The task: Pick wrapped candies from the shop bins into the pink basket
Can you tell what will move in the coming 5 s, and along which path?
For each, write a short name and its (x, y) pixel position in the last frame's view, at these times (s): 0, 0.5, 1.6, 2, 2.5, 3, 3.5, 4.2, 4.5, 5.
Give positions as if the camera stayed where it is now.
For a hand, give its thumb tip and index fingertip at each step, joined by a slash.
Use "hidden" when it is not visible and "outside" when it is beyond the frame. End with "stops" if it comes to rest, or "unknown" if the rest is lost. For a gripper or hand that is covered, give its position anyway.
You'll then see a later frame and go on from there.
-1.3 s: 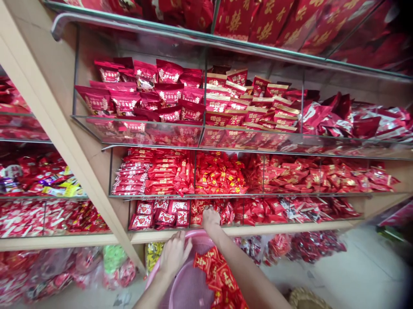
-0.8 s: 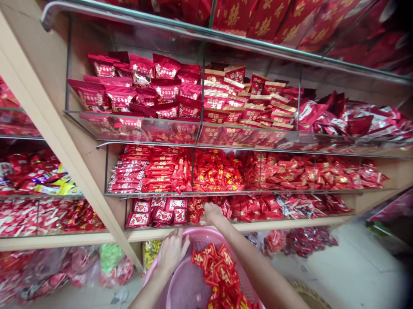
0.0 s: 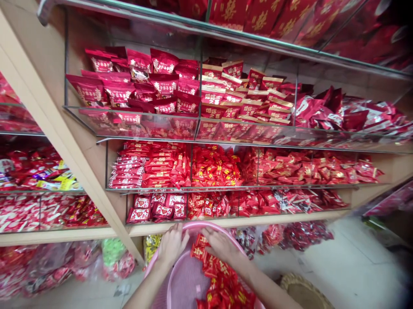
red and gold candy packet: hidden (198, 209) (208, 240) (207, 239) (207, 239) (207, 239) hidden hidden hidden hidden
red and gold candy packet: hidden hidden hidden hidden hidden (193, 207) (213, 237) (208, 240) stops
right hand: (208, 250)/(201, 234) (196, 211)/(198, 210) (217, 237)/(213, 233) (215, 223)/(213, 224) (192, 215)/(189, 213) (194, 215)/(192, 207) (214, 234)/(215, 231) (209, 257)/(208, 249) (212, 256)/(210, 250) (212, 222)/(212, 221)

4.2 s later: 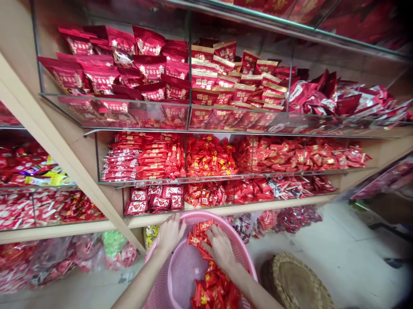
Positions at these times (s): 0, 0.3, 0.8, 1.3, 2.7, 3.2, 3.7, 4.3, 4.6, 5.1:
red and gold candy packet: hidden hidden hidden hidden hidden hidden (202, 193) (191, 236) (191, 237) (189, 241)
right hand: (207, 243)/(205, 236) (209, 242)/(207, 237) (208, 211)/(208, 210) (209, 191)/(208, 192) unknown

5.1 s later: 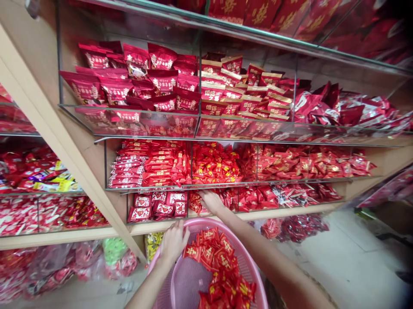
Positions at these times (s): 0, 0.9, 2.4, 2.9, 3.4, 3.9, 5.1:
right hand: (202, 200)/(198, 195) (200, 200)/(198, 195) (201, 226)/(200, 227) (206, 201)/(201, 200) (205, 200)/(202, 200) (208, 219)/(206, 210) (198, 228)/(200, 226)

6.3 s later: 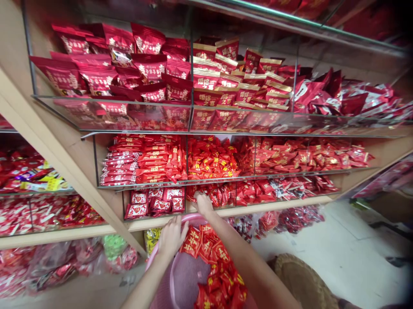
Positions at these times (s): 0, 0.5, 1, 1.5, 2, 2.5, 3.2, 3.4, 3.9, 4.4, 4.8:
red and gold candy packet: (197, 201) (204, 213) (202, 225) stops
red and gold candy packet: hidden hidden hidden hidden hidden (196, 200) (209, 244) (205, 259) (206, 264) (202, 272) (202, 272)
right hand: (194, 203)/(195, 197) (209, 217)/(209, 214) (205, 225)/(204, 222) (205, 208)/(206, 207) (197, 195)/(200, 191) (194, 192)/(194, 192) (212, 236)/(209, 238) (204, 246)/(200, 250) (204, 248)/(201, 250) (192, 206)/(196, 200) (194, 205)/(196, 200)

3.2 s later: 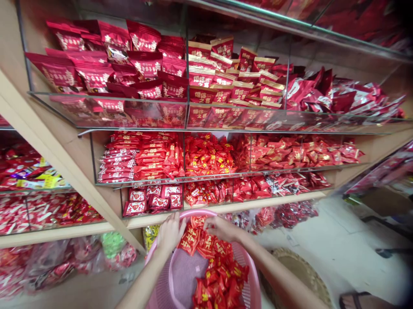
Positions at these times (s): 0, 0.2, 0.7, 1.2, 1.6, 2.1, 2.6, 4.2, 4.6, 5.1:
red and gold candy packet: (206, 239) (203, 253) (203, 258) (200, 266) (200, 266) (200, 266) (200, 266) hidden hidden hidden
right hand: (209, 231)/(206, 233) (201, 241)/(198, 245) (202, 243)/(199, 244) (190, 203)/(193, 197) (192, 202)/(194, 197) (199, 193)/(200, 195) (214, 226)/(211, 230) unknown

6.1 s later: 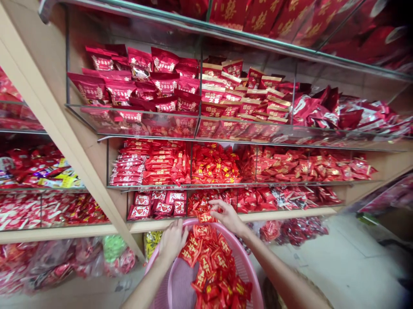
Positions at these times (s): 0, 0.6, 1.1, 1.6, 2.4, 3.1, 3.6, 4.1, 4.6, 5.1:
red and gold candy packet: (206, 217) (209, 244) (209, 247) (209, 247) hidden hidden hidden hidden hidden hidden
right hand: (210, 213)/(208, 205) (216, 236)/(213, 232) (204, 206)/(205, 206) (219, 204)/(217, 206) (220, 251)/(221, 249) (212, 263)/(210, 269) (214, 248)/(211, 243) (197, 201)/(200, 206) (209, 206)/(210, 213) (213, 235)/(218, 237)

